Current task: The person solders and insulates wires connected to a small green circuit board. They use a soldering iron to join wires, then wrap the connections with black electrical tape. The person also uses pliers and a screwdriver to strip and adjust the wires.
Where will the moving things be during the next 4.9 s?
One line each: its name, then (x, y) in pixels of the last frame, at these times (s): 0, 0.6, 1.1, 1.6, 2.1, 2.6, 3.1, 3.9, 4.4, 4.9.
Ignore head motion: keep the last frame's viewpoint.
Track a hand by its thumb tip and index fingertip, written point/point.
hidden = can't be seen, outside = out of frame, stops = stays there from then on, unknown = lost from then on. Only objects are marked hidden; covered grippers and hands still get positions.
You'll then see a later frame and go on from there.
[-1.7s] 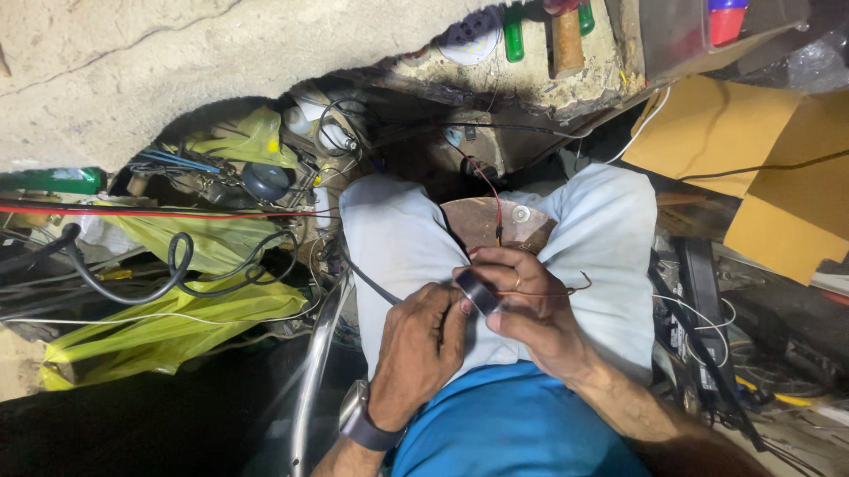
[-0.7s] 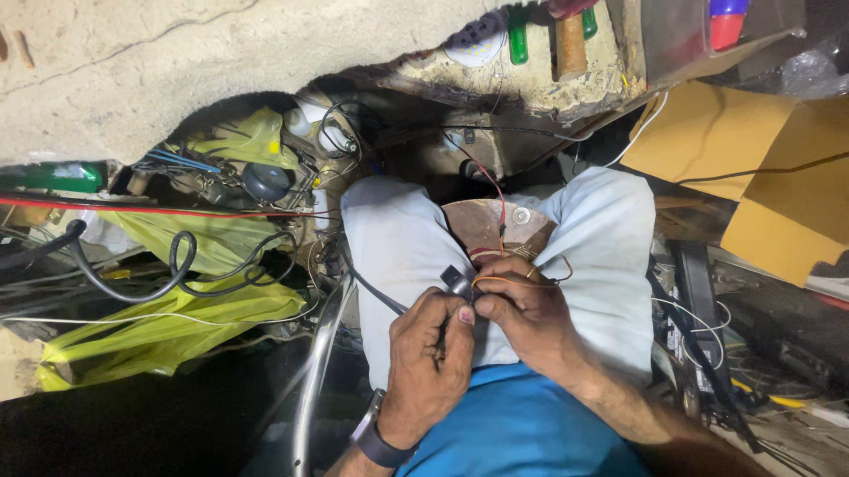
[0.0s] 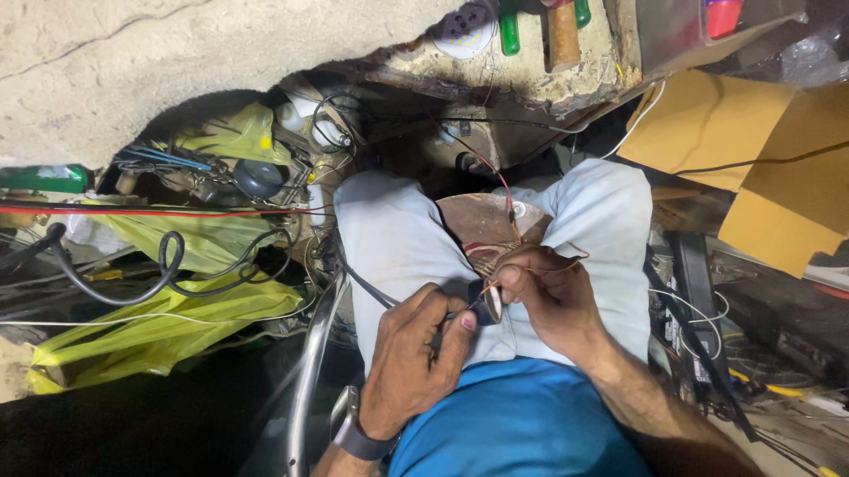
black electrical tape roll: (487, 303) (476, 293) (471, 285) (468, 276) (468, 289) (468, 278) (475, 273) (477, 285) (489, 311) (466, 281)
left hand: (470, 318)/(462, 314) (463, 309)/(458, 316) (476, 327)/(475, 330) (478, 317)/(484, 315) (468, 306)/(469, 321) (484, 311)/(482, 313) (477, 308)/(470, 310) (479, 316)/(469, 332) (461, 295)/(461, 306) (466, 299)/(466, 305)
right hand: (506, 274)/(499, 282) (488, 321)/(497, 307) (491, 303)/(485, 297) (501, 294)/(477, 257) (480, 320)/(475, 276) (499, 295)/(471, 259) (485, 298)/(480, 249) (498, 302)/(497, 260) (499, 339)/(488, 271) (494, 300)/(484, 279)

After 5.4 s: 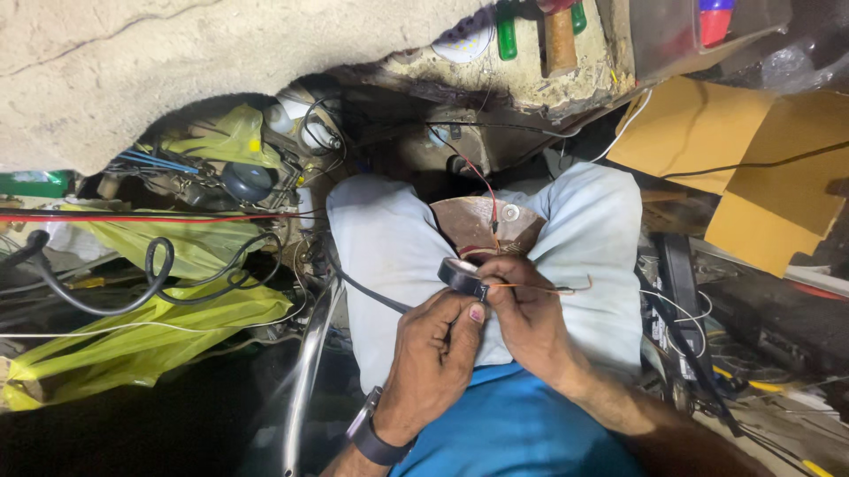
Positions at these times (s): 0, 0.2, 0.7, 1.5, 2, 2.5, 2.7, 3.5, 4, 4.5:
black electrical tape roll: (462, 277) (460, 273) (487, 301) (468, 290) (514, 348) (499, 326) (500, 327) (482, 310) (485, 313) (476, 328)
black cable with thin orange and red wires: (483, 294) (483, 298) (488, 302) (484, 302) (481, 312) (473, 309) (483, 312) (488, 298) (478, 311) (471, 335)
left hand: (478, 309)/(483, 312) (478, 311)/(478, 317) (475, 315)/(478, 316) (474, 318)/(474, 328) (478, 318)/(482, 324) (476, 323)/(486, 314) (473, 321)/(479, 324) (471, 314)/(474, 324) (469, 320)/(468, 319) (490, 351)/(479, 303)
right hand: (486, 288)/(482, 279) (484, 292)/(474, 272) (492, 329)/(477, 272) (483, 318)/(478, 274) (514, 332)/(481, 281) (526, 341)/(481, 276) (510, 346)/(481, 284) (494, 331)/(487, 276) (488, 349)/(495, 296) (497, 338)/(497, 321)

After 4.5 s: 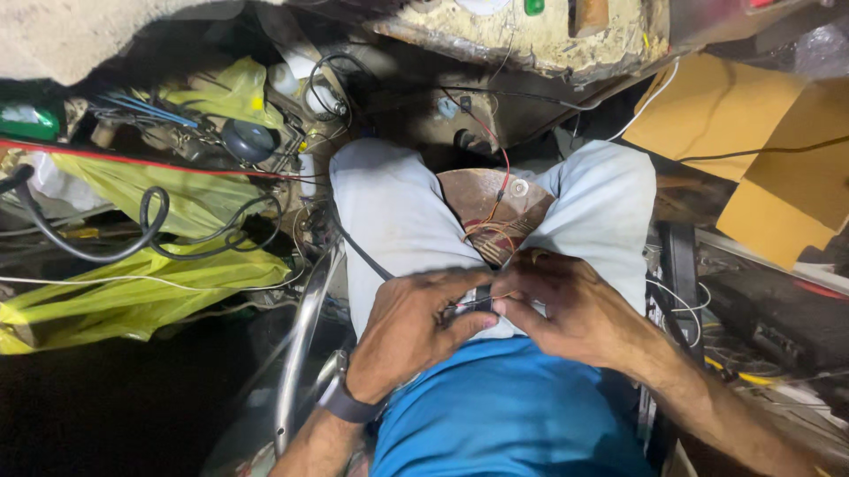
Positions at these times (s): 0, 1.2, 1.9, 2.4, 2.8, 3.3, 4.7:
black electrical tape roll: (480, 297) (465, 289) (474, 279) (476, 329) (468, 281) (449, 274) (459, 273)
black cable with thin orange and red wires: (475, 303) (466, 313) (486, 304) (484, 316) (465, 308) (476, 304) (457, 293)
left hand: (494, 320)/(486, 272) (479, 325)/(460, 254) (484, 308)/(482, 263) (501, 366)/(484, 275) (471, 312)/(455, 236) (470, 301)/(461, 262) (471, 302)/(462, 288)
right hand: (501, 309)/(502, 292) (490, 316)/(487, 303) (499, 311)/(496, 303) (500, 325)/(503, 319) (490, 316)/(492, 316) (482, 318)/(484, 319) (470, 302)/(474, 278)

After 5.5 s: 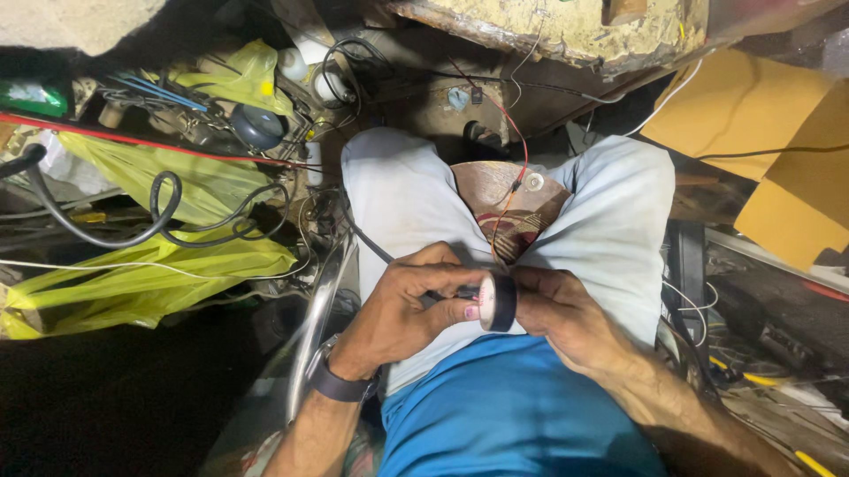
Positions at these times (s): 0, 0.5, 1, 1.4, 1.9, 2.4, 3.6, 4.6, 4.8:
black electrical tape roll: (496, 301) (476, 325) (485, 262) (490, 249) (508, 251) (511, 247) hidden outside outside
black cable with thin orange and red wires: (470, 293) (477, 294) (481, 272) (478, 252) (498, 258) (496, 271) hidden (438, 292) (457, 271)
left hand: (482, 316)/(493, 278) (494, 351)/(482, 296) (494, 296)/(475, 260) (483, 279)/(466, 240) (504, 288)/(493, 246) (498, 288)/(488, 282) (513, 269)/(482, 257) (422, 306)/(403, 293) (447, 306)/(423, 277)
right hand: (510, 302)/(496, 294) (497, 295)/(502, 307) (496, 268)/(499, 282) (524, 294)/(535, 266) (507, 278)/(510, 269) (509, 274)/(516, 274) (787, 249)/(806, 233) (721, 193)/(716, 119) (591, 276)/(575, 174)

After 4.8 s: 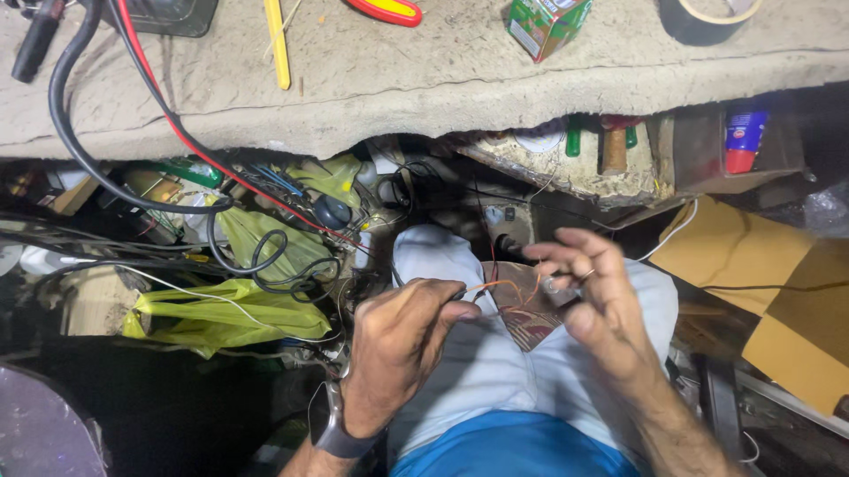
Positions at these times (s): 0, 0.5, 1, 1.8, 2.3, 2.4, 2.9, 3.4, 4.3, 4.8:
black cable with thin orange and red wires: (478, 289) (504, 326) (519, 326) (532, 363) (522, 340) (520, 335) (490, 305) (461, 302) (399, 300) (411, 297)
left hand: (470, 310)/(458, 289) (478, 336)/(476, 293) (479, 349)/(503, 316) (530, 354)/(484, 368) (508, 332)/(510, 327) (507, 334)/(507, 332) (504, 343)/(482, 299) (456, 311)/(471, 303) (399, 293)/(418, 277) (417, 296)/(423, 288)
right hand: (556, 301)/(554, 249) (621, 326)/(604, 319) (647, 290)/(629, 287) (566, 322)/(570, 317) (550, 328)/(553, 314) (546, 330)/(548, 316) (555, 320)/(548, 312) (467, 314)/(457, 327) (343, 35)/(365, 19) (516, 464)/(511, 453)

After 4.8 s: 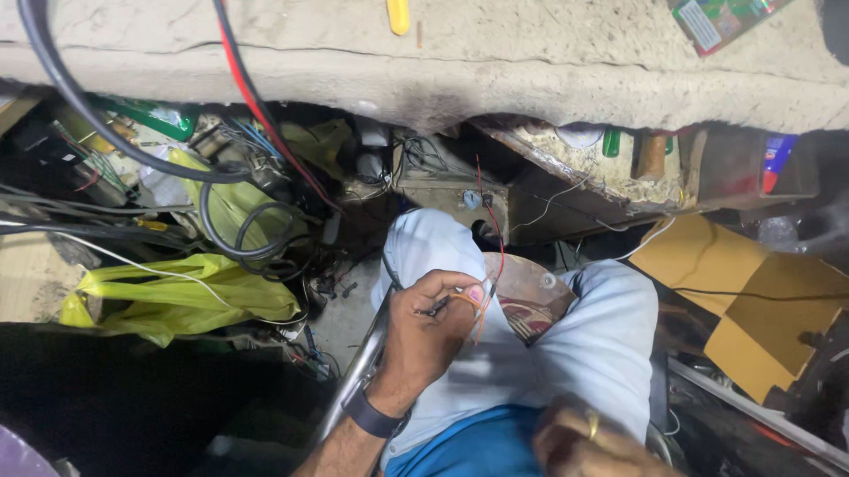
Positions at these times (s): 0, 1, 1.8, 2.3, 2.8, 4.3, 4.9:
black cable with thin orange and red wires: (466, 298) (494, 341) (506, 368) (505, 336) (498, 300) (563, 330) (568, 341)
red and yellow wire stripper pliers: hidden (536, 365) (541, 369) (589, 306) (425, 51) (417, 35) (417, 35)
left hand: (474, 299)/(479, 290) (516, 334)/(517, 330) (550, 385)/(502, 371) (528, 347)/(503, 331) (482, 324)/(481, 276) (549, 337)/(544, 317) (561, 342)/(560, 331)
right hand: (565, 474)/(557, 463) (550, 428)/(533, 359) (571, 445)/(537, 391) (584, 375)/(626, 266) (530, 112)/(546, 95) (593, 343)/(583, 333) (582, 350)/(570, 335)

